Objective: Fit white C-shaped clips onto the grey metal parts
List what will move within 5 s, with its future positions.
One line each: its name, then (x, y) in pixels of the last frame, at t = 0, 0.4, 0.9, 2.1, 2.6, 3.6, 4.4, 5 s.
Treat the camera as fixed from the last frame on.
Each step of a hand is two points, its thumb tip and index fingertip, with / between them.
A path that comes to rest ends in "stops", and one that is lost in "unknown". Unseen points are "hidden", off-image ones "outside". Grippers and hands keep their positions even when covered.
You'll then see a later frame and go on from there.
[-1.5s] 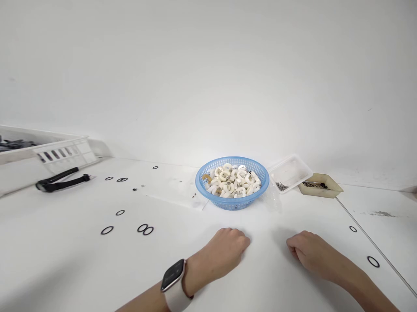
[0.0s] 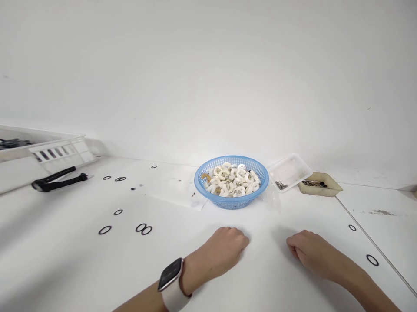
grey metal carburetor body: hidden hidden hidden hidden (259, 229) (277, 249) (277, 253) (277, 253)
left hand: (233, 244)/(234, 256) (233, 245)/(234, 257) (215, 236)/(221, 242) unknown
right hand: (307, 254)/(305, 257) (307, 255)/(305, 257) (303, 256)/(304, 255) (305, 255)/(306, 258) (279, 256)/(274, 218) (289, 268)/(282, 251) (288, 236)/(283, 217) (286, 239)/(280, 219)

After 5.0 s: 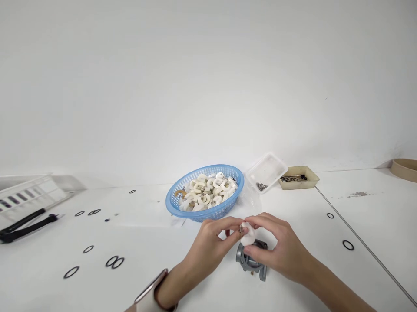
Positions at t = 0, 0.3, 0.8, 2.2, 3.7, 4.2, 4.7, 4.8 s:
grey metal carburetor body: (253, 260) (253, 260) (254, 255) (267, 259) (258, 264) stops
white C-shaped plastic clip: (248, 234) (254, 241) (254, 253) (261, 257) (249, 263) (251, 258) stops
left hand: (245, 228)/(251, 231) (238, 236)/(245, 231) (249, 282)/(254, 242) (254, 290)/(255, 249) (250, 283)/(252, 249) (251, 264)/(253, 251) stops
right hand: (250, 246)/(242, 227) (250, 255)/(246, 239) (249, 276)/(248, 247) (269, 192)/(270, 194) (253, 233)/(254, 221) (254, 240)/(255, 229) (253, 241)/(257, 236) (253, 243)/(257, 237)

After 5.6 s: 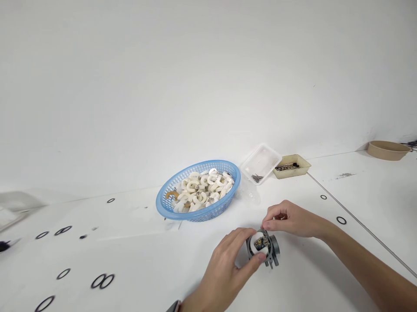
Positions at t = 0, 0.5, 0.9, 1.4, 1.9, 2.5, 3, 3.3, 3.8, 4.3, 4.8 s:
right hand: (262, 226)/(263, 234) (264, 226)/(262, 231) (260, 229)/(265, 235) (262, 230)/(272, 232) (261, 229)/(270, 232) (260, 231)/(264, 234) (261, 230)/(263, 232) (261, 229)/(263, 232) (263, 229)/(265, 234) (264, 233)/(266, 239) (263, 232)/(266, 239)

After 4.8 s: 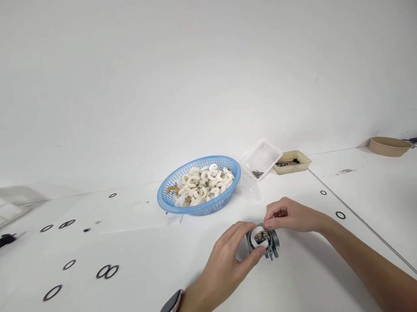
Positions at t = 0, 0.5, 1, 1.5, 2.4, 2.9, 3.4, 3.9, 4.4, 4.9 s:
grey metal carburetor body: (264, 240) (264, 240) (264, 240) (262, 239) (324, 172) (331, 174) (325, 172) (325, 172) (325, 172) hidden
white C-shaped plastic clip: (259, 237) (258, 238) (259, 237) (259, 238) (324, 168) (331, 171) (329, 171) (325, 171) hidden hidden
left hand: (260, 243)/(260, 230) (259, 244)/(261, 233) (260, 244)/(261, 232) (256, 239)/(257, 228) (251, 237)/(254, 229) (253, 241)/(256, 231) (257, 242)/(258, 239) (252, 254)/(241, 265) stops
right hand: (263, 226)/(266, 233) (272, 245)/(269, 230) (273, 246)/(269, 232) (273, 258)/(258, 224) (316, 174)/(322, 170) (323, 174)/(332, 175) (312, 166)/(316, 160) (267, 243)/(280, 243) (271, 241)/(284, 236) (271, 242)/(284, 239)

